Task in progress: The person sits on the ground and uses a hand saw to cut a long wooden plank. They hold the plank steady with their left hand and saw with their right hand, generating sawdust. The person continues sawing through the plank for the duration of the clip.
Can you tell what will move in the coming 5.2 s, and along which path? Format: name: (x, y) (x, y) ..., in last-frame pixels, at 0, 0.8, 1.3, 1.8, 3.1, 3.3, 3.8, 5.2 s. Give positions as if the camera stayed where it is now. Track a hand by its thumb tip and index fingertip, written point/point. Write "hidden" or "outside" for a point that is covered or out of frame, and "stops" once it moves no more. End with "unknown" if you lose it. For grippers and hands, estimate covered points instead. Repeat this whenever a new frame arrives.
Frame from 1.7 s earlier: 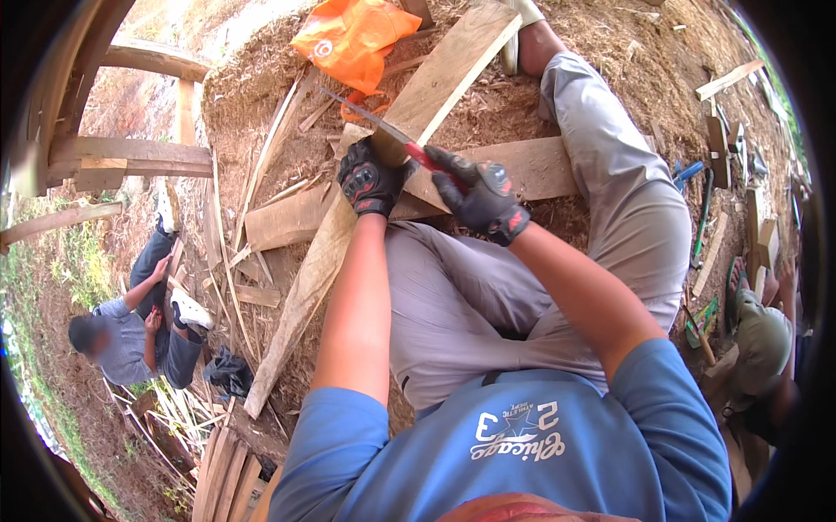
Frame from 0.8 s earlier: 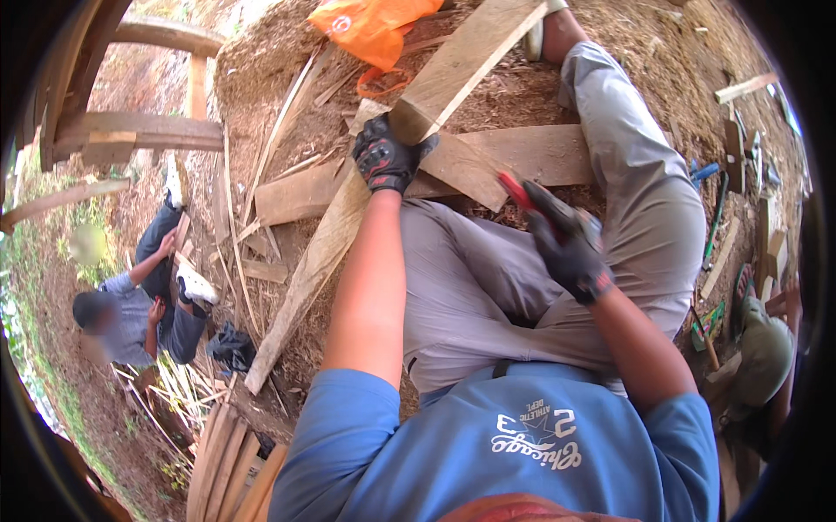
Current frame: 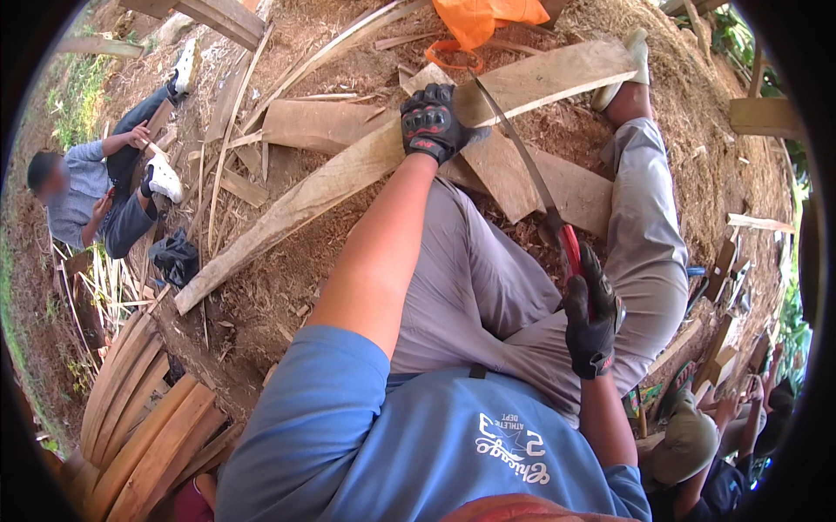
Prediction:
hand saw with red handle: (546, 198) (532, 180) (595, 261) (604, 304) (583, 322) (585, 305) (540, 226) (484, 110)
long pale curved wooden plank: (379, 154) (383, 152) (362, 162) (355, 161) (379, 160) stops
left hand: (482, 123)/(456, 95) (482, 128)/(453, 94) (453, 153)/(411, 98) (422, 160)/(404, 126) (462, 134)/(452, 114) (464, 132)/(459, 116) (471, 132)/(461, 112) (471, 134)/(465, 118)
right hand: (577, 274)/(580, 241) (554, 251)/(560, 219) (609, 359)/(620, 325) (609, 387)/(624, 352) (574, 408)/(611, 368) (592, 395)/(620, 359) (575, 315)/(593, 272) (505, 176)/(514, 137)

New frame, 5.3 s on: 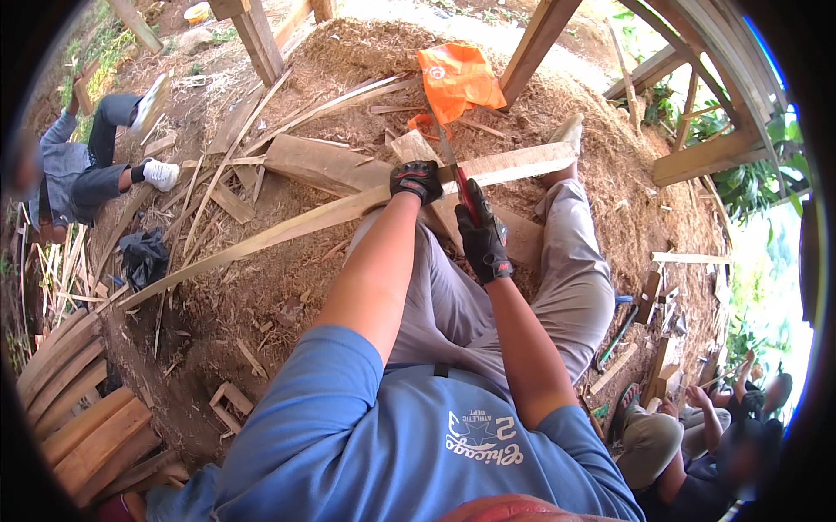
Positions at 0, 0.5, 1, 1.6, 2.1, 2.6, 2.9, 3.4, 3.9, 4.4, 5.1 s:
hand saw with red handle: (453, 163) (458, 173) (487, 237) (496, 220) (484, 219) (478, 208) (451, 147) (461, 170) (483, 228) (469, 168) (452, 171)
right hand: (461, 210)/(473, 180) (458, 216)/(473, 194) (492, 301)/(511, 272) (506, 279)/(520, 240) (507, 266)/(515, 236) (505, 245)/(511, 218) (467, 173)/(468, 156) (466, 216)/(477, 202) (499, 302)/(515, 264) (484, 196)/(485, 178) (463, 226)/(474, 201)

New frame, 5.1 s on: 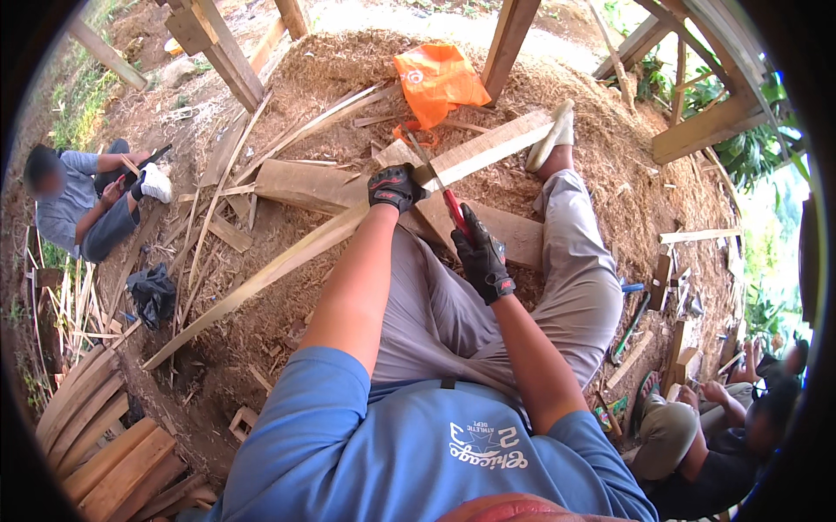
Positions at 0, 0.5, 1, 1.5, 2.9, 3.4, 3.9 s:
hand saw with red handle: (438, 180) (418, 154) (421, 161) (450, 206) (453, 180) (470, 216) (480, 219)
long pale curved wooden plank: (350, 219) (336, 217) (334, 227) (351, 219) (369, 211) stops
left hand: (427, 192)/(410, 176) (418, 169)/(395, 160) (384, 177)/(378, 188) (406, 167)/(401, 173) (425, 170)/(420, 170) stops
right hand: (455, 236)/(464, 208) (434, 181)/(439, 164) (440, 200)/(446, 179) (473, 256)/(478, 228) (473, 220)/(474, 192) (490, 268)/(493, 238) (505, 277)/(512, 238)

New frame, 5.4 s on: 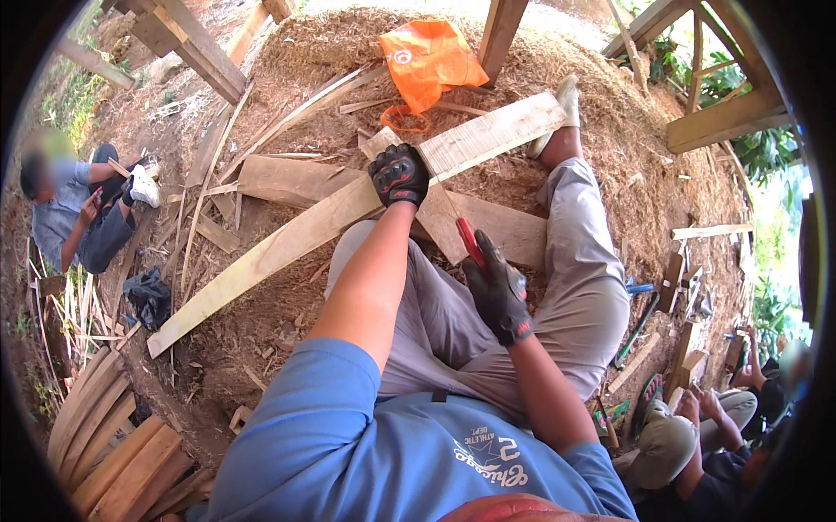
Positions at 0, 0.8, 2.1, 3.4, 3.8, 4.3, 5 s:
hand saw with red handle: (455, 211) (452, 189) (466, 224) (441, 184) (469, 227) (482, 234) (442, 205)
right hand: (468, 270)/(480, 235) (480, 233)/(476, 206) (486, 271)/(489, 242) (457, 226)/(460, 200) (487, 273)/(490, 244) (509, 310)/(516, 280) (452, 256)/(454, 223)

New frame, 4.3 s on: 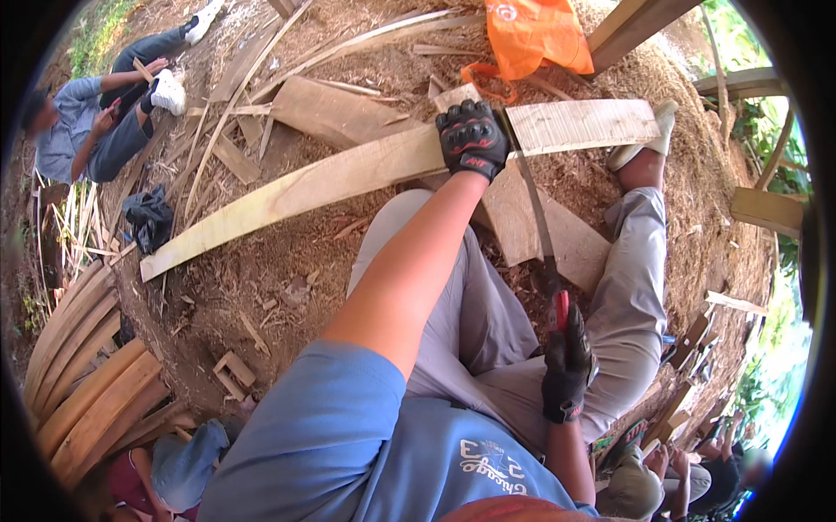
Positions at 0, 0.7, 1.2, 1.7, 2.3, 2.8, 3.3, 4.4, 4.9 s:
hand saw with red handle: (545, 241) (516, 203) (527, 227) (531, 265) (522, 190) (528, 199) (521, 190) (551, 247) (557, 255)
long pale curved wooden plank: (405, 154) (384, 163) (388, 170) (394, 168) (398, 167) (398, 168) (394, 168) (380, 166) (354, 177)
left hand: (488, 122)/(479, 117) (464, 123)/(454, 123) (471, 131)/(462, 129) (471, 130)/(464, 129) (476, 134)/(468, 130) (479, 134)/(472, 131) (474, 135)/(467, 129) (444, 152)/(434, 120) (435, 182)/(429, 155)
right hand: (555, 334)/(570, 304) (512, 265)/(525, 228) (523, 289)/(539, 253) (530, 310)/(544, 280) (536, 233)/(540, 212) (540, 242)/(542, 216) (535, 236)/(537, 214) (547, 324)/(567, 283) (547, 334)/(572, 279)

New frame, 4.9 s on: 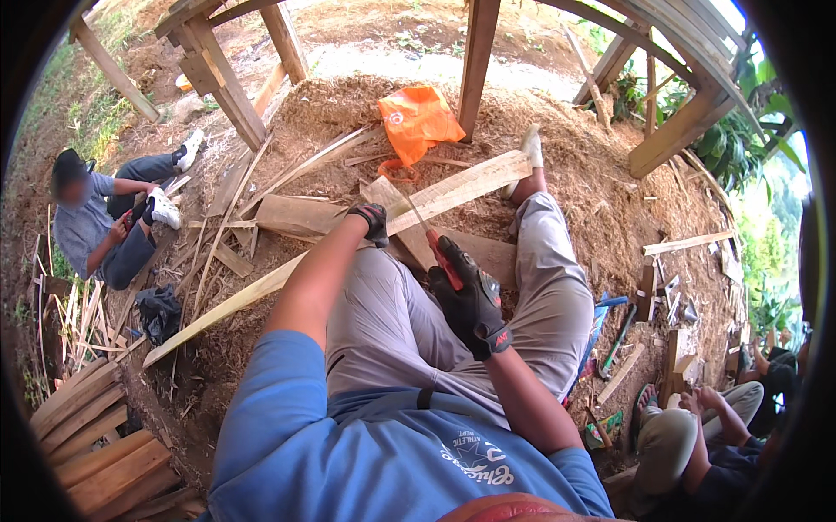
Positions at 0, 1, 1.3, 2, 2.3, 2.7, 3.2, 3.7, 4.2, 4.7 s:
hand saw with red handle: (425, 224) (432, 238) (430, 230) (419, 214) (447, 255) (437, 229) (408, 196) (415, 206) (443, 243) (435, 220)
long pale curved wooden plank: (327, 248) (349, 247) stops
left hand: (382, 243)/(376, 227) (407, 224)/(404, 214) stops
right hand: (442, 277)/(441, 237) (457, 280)/(460, 249) (447, 255)/(450, 234) (432, 255)/(436, 228) (476, 308)/(479, 275) (466, 254)/(469, 229) (428, 219)/(430, 203) (432, 247)/(441, 222) (470, 287)/(477, 260) (467, 232)/(472, 215)

